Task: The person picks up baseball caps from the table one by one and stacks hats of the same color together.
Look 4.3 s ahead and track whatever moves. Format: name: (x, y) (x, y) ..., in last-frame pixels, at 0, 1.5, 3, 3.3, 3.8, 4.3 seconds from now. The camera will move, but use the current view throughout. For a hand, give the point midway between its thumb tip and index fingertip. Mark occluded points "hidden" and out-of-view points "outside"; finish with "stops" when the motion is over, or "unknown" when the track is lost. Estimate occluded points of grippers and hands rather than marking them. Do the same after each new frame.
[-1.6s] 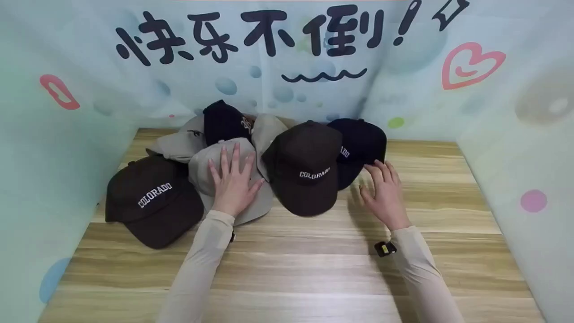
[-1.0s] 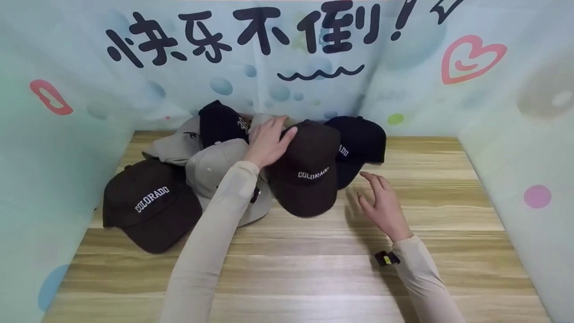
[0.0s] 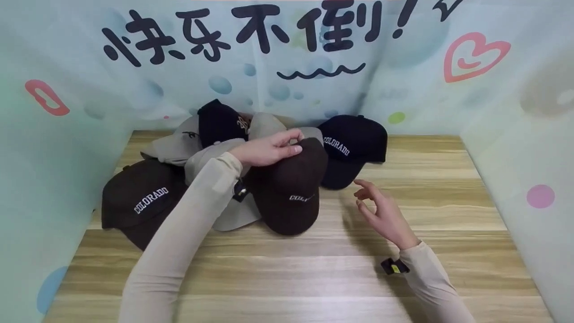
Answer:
brown COLORADO cap: (289, 184) (312, 219) (307, 221) (308, 220) stops
brown COLORADO cap: (142, 202) (142, 202) (153, 204) (150, 205) (144, 207) (160, 200)
left hand: (301, 144) (287, 163) (126, 163) (120, 161) (118, 159) (151, 169)
right hand: (355, 185) (354, 205) (324, 194) (325, 194) (336, 203) (330, 236)

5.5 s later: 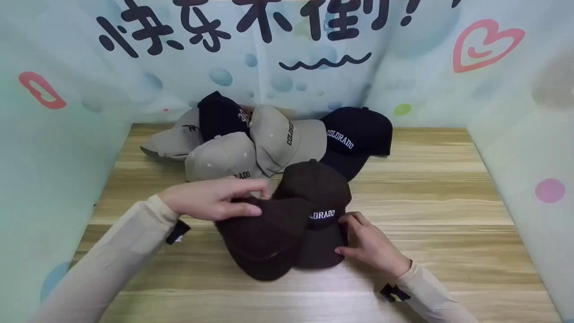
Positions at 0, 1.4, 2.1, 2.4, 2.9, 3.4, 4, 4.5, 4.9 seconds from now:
brown COLORADO cap: (265, 233) (317, 211) (315, 212) (313, 212) (315, 211) (319, 211) (356, 215) (374, 210) (372, 209)
left hand: (260, 202) (332, 157) (316, 156) (315, 156) (314, 151) (293, 156) (285, 164) (280, 167) (269, 170)
right hand: (336, 229) (359, 207) (339, 225) (334, 219) (307, 218) (309, 207) (350, 210) (372, 203) (372, 188)

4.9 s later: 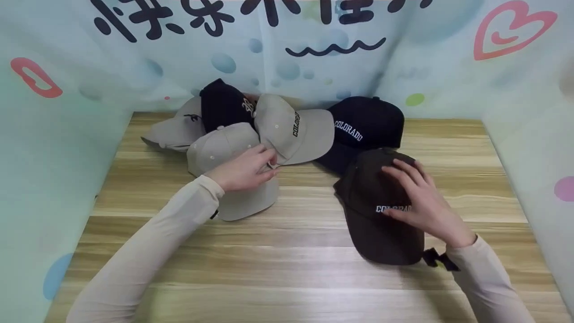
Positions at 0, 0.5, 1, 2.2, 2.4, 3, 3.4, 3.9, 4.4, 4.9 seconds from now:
beige COLORADO cap: (231, 170) (231, 170) (233, 170) (230, 189) (245, 193) (277, 192) (281, 194) (282, 191) stops
left hand: (274, 163) (255, 160) (227, 131) (251, 149) (253, 157) (291, 154) (295, 148) (290, 140) (255, 129) (185, 126)
right hand: (382, 184) (394, 159) (384, 152) (354, 179) (355, 182) (341, 200) (317, 220) (295, 222) (297, 221) (297, 218)

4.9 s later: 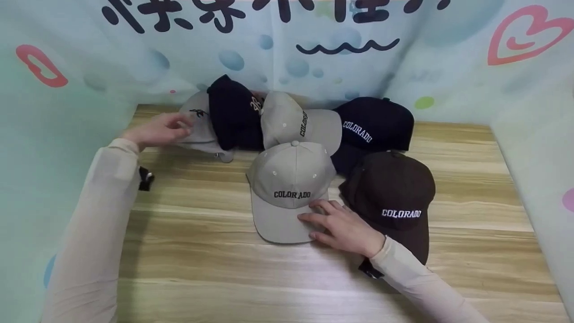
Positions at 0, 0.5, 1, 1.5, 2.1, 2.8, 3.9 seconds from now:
beige cap with gothic R: (197, 123) (189, 126) (189, 128) (174, 134) (164, 147) (182, 137) (236, 202)
left hand: (192, 124) (167, 116) (157, 107) (149, 81) (159, 95) (176, 103) (248, 171)
right hand: (304, 219) (303, 219) (303, 216) (303, 216) (305, 216) (305, 215) (350, 196)

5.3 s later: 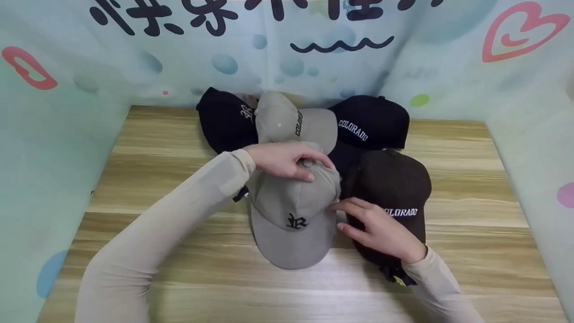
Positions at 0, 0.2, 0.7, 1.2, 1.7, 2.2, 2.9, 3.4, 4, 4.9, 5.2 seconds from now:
beige cap with gothic R: (292, 211) (288, 209) (284, 211) stops
beige COLORADO cap: (294, 122) (294, 122) (294, 122) (294, 122) (294, 122) (295, 122) (292, 117) (273, 104) (267, 82) (274, 124) (279, 169)
left hand: (321, 169) (310, 158) (302, 157) (296, 144) (274, 122) (262, 97) (272, 87) (276, 70) (267, 43) (275, 80) (280, 131)
right hand: (333, 211) (326, 219) (306, 232) (306, 231) (308, 234) (312, 237) (315, 240) (315, 240) (308, 236) (335, 210) (347, 200)

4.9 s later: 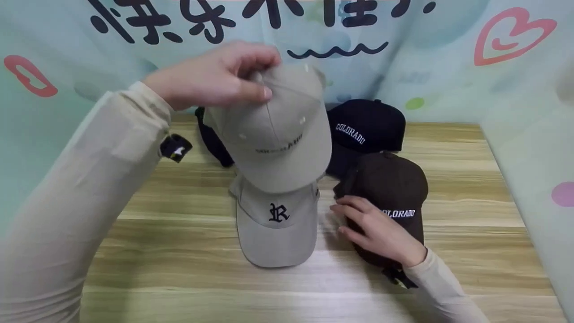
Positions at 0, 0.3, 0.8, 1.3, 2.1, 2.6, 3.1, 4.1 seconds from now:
beige COLORADO cap: (273, 128) (278, 172) (278, 215) (278, 228) (276, 218) (275, 217) (259, 222) (210, 224)
left hand: (273, 85) (279, 135) (282, 183) (289, 185) (300, 180) (299, 197) (278, 199) (224, 201)
right hand: (334, 213) (346, 203) (349, 200) (346, 204) (342, 210) (342, 213) (339, 215) (343, 209)

